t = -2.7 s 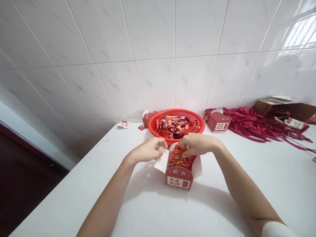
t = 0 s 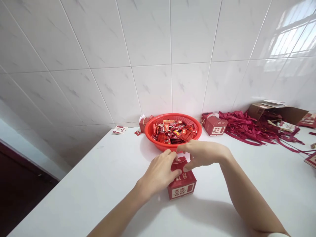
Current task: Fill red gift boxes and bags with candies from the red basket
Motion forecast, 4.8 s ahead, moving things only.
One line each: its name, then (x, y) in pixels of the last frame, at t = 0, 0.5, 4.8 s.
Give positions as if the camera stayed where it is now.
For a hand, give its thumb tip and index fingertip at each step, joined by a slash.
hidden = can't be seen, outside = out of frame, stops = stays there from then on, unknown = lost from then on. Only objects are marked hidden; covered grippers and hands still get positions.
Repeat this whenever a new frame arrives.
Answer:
red gift box with white label: (181, 180) (182, 182) (225, 133)
left hand: (179, 170)/(176, 168) (174, 166)/(178, 176) unknown
right hand: (185, 171)/(181, 159) (175, 178)/(178, 167) unknown

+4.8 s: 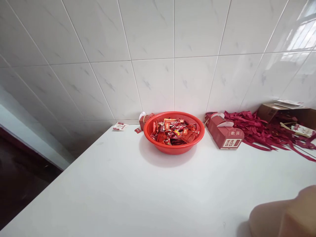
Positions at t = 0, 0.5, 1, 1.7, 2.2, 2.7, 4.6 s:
red gift box with wedding couple picture: hidden hidden (127, 178) (160, 175) (158, 176) (162, 187) (180, 164)
red gift box with gold emblem: hidden hidden (104, 189) (141, 147) (138, 162) (142, 154) (142, 154)

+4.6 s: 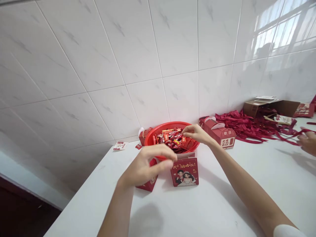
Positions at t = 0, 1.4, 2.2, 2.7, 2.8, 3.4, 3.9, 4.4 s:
handful of wrapped candies: hidden (181, 137) (184, 130) (180, 130) stops
left hand: (169, 168)/(171, 167) (173, 146)/(177, 143) (174, 135)/(172, 130) (174, 144)/(176, 142) (175, 148)/(177, 149) (179, 155)/(176, 152) (178, 155)/(176, 154) (173, 144)/(175, 136)
right hand: (182, 133)/(182, 135) (180, 147)/(176, 137) (183, 130)/(183, 128) (176, 130)/(181, 131) (177, 129)/(180, 129) (177, 130)/(180, 130) (178, 129)/(181, 129) (179, 128)/(181, 128)

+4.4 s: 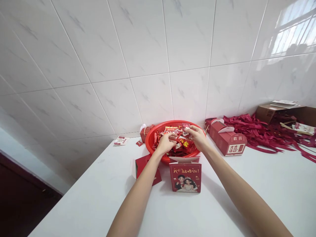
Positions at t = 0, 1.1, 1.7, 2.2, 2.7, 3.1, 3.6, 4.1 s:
left hand: (175, 145)/(178, 137) (172, 162)/(173, 158) (174, 139)/(178, 131) (178, 139)/(176, 130) (175, 160)/(174, 156) (185, 160)/(176, 158) (178, 156)/(177, 154) (179, 138)/(175, 136)
right hand: (184, 129)/(186, 129) (182, 131)/(184, 131) (182, 131)/(185, 132) (180, 135)/(183, 134) (185, 130)/(188, 131) (184, 131)/(188, 132) (184, 130)/(187, 132) (186, 127)/(187, 128)

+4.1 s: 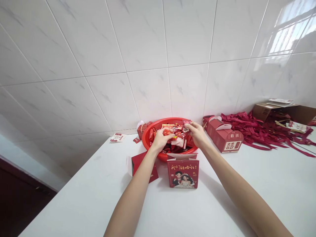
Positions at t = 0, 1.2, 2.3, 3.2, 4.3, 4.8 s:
left hand: (177, 134)/(173, 133) (174, 127)/(174, 131) (171, 152)/(169, 146) (171, 133)/(172, 136) (167, 146)/(170, 142) (167, 131)/(168, 132)
right hand: (184, 124)/(185, 125) (177, 131)/(181, 131) (182, 128)/(185, 128) (181, 129)/(184, 127) (185, 125)/(186, 123) (185, 126)/(186, 123)

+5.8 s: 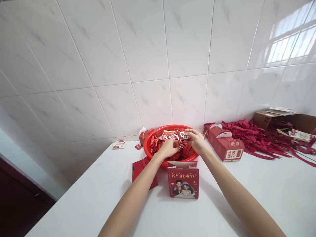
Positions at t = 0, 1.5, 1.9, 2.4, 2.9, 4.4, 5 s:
handful of wrapped candies: (186, 136) (190, 152) (190, 151) (187, 152) hidden hidden hidden
red and white candy packet: hidden (187, 214) (187, 214) (187, 214) (187, 214) (182, 150) (182, 150)
left hand: (177, 149)/(179, 149) (177, 159)/(178, 163) (177, 166)/(185, 171) (179, 167)/(182, 157) (182, 172)/(182, 155) (185, 171)/(188, 163) (174, 153)/(176, 161)
right hand: (185, 133)/(187, 131) (190, 156)/(193, 142) (187, 154)/(185, 140) (185, 154)/(177, 147) (178, 151)/(172, 154) (174, 156)/(181, 142) (185, 142)/(190, 145)

